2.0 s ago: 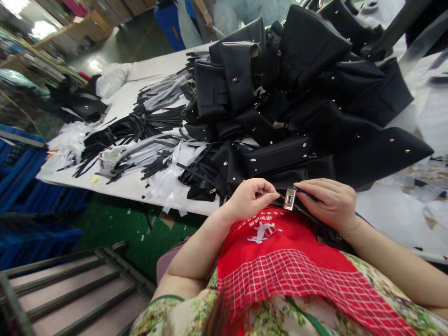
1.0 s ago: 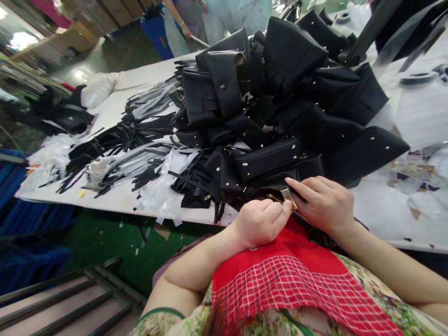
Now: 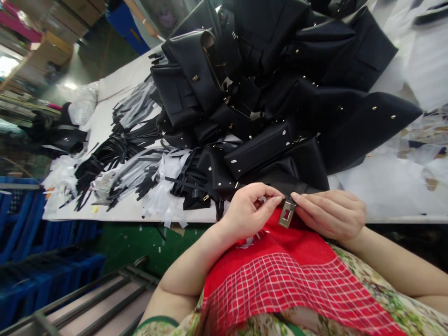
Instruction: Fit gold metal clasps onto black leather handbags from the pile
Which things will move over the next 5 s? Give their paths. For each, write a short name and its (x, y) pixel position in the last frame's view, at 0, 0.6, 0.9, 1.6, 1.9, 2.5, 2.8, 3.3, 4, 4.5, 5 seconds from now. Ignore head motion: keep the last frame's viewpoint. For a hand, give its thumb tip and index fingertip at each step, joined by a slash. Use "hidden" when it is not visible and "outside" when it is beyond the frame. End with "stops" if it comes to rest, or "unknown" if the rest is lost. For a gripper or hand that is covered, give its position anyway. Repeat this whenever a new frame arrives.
black leather handbag with gold clasp: (294, 194) (298, 193) (294, 195) (299, 210) (300, 213) (299, 210) (297, 208) (295, 207) (290, 205) (278, 224) (281, 225)
left hand: (281, 200)/(282, 201) (292, 203)/(288, 201) (289, 210)/(284, 207) (281, 205)/(278, 210) (283, 227)/(284, 216) (277, 225)/(283, 212) (278, 221)/(283, 211) (268, 203)/(267, 204) (263, 216)/(251, 228) (251, 230)/(243, 241) (254, 233)/(247, 243)
right hand: (298, 204)/(292, 201) (294, 205)/(289, 199) (291, 207)/(285, 202) (293, 202)/(290, 198) (294, 198)/(291, 194) (292, 193)/(289, 189) (290, 191)/(287, 186) (287, 194)/(285, 189) (289, 217)/(269, 193) (258, 222)/(251, 229) (262, 224)/(253, 231)

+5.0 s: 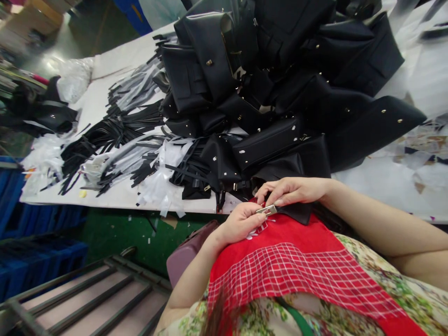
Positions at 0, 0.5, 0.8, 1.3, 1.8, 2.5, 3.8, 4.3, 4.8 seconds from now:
black leather handbag with gold clasp: (298, 209) (299, 209) (299, 211) (293, 208) (290, 193) (292, 191) (296, 185) (297, 187) (294, 191)
left hand: (270, 216)/(260, 227) (272, 217)/(260, 228) (271, 218)/(258, 229) (267, 215)/(259, 226) (242, 199)/(250, 211) (253, 205)/(250, 212) (256, 184)/(256, 191) (253, 190)/(256, 194) (257, 202)/(262, 204)
right hand: (279, 207)/(267, 215) (280, 209)/(271, 217) (278, 213)/(271, 218) (270, 212)/(264, 211) (264, 210)/(260, 207) (259, 205)/(252, 201) (263, 189)/(258, 184) (263, 200)/(256, 194) (261, 205)/(252, 198)

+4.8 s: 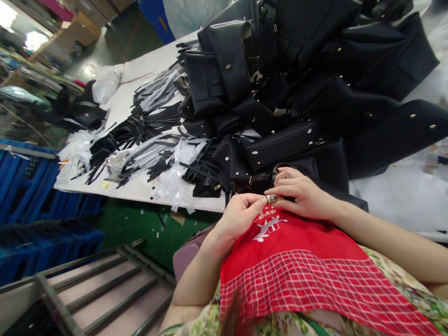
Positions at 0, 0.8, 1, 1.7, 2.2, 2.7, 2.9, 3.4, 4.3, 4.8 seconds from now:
left hand: (270, 200)/(275, 203) (269, 201)/(272, 205) (270, 202)/(272, 206) (270, 203)/(271, 203) (269, 201)/(268, 203) (268, 202)/(270, 204) (269, 202)/(269, 205) (269, 203)/(271, 203) (268, 197)/(264, 212) (269, 197)/(261, 214)
right hand: (274, 204)/(265, 197) (273, 204)/(265, 198) (273, 203)/(266, 197) (273, 203)/(265, 197) (273, 202)/(265, 197) (271, 204)/(265, 201) (272, 205)/(264, 201) (271, 204)/(265, 202) (270, 211)/(267, 207) (272, 214)/(270, 211)

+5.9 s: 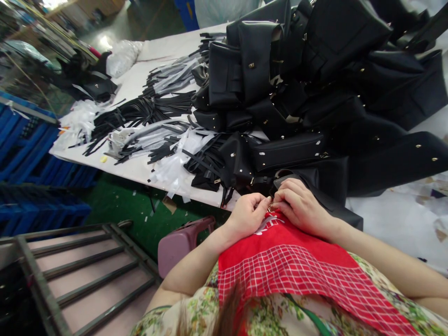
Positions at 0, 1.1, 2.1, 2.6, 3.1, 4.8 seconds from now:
black leather handbag with gold clasp: (311, 198) (311, 198) (301, 199) (312, 198) (325, 190) outside
left hand: (271, 198)/(270, 211) (268, 196)/(269, 198) (253, 177)/(261, 179) (231, 187)/(235, 178) (240, 186)/(243, 180) (242, 181)/(243, 191)
right hand: (275, 202)/(278, 207) (273, 198)/(272, 196) (287, 187)/(292, 187) (325, 211)/(326, 182) (339, 183)/(347, 168) outside

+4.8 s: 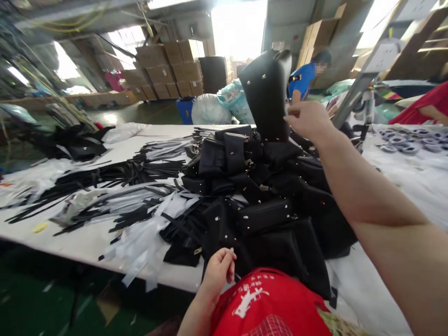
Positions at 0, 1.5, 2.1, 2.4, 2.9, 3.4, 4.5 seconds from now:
black leather handbag with gold clasp: (268, 95) (256, 129) stops
left hand: (234, 249)/(234, 262) (264, 251)/(267, 247) (282, 260)/(278, 253) (280, 254)/(278, 256) (269, 243)/(262, 246) (254, 247)/(256, 247) (273, 281)/(268, 295)
right hand: (281, 114)/(287, 112) (284, 235)/(288, 235) (278, 238)/(279, 236) (278, 238)/(278, 237) (280, 232)/(279, 232) (270, 218)/(272, 222) (276, 270)/(264, 261)

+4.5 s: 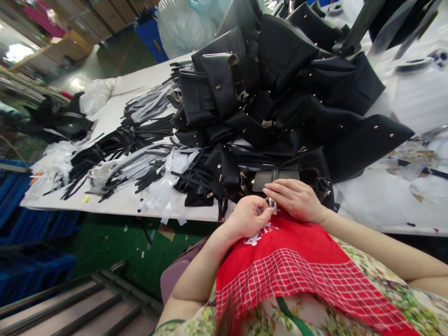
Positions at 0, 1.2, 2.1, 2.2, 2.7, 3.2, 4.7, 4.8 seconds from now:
black leather handbag with gold clasp: (290, 185) (290, 184) (288, 182) (288, 181) (285, 182) (284, 181) (265, 187) (264, 187)
left hand: (271, 209)/(266, 220) (258, 205)/(256, 217) (261, 188)/(262, 200) (261, 187)/(261, 200) (255, 176)/(255, 190) (268, 192)/(266, 201) (226, 190)/(229, 188) (224, 190)/(227, 189)
right hand: (275, 199)/(262, 194) (270, 195)/(261, 187) (270, 198)/(267, 192) (271, 200)/(271, 194) (277, 206)/(269, 208) (277, 205)/(270, 206) (269, 161)/(274, 160) (268, 158)/(275, 158)

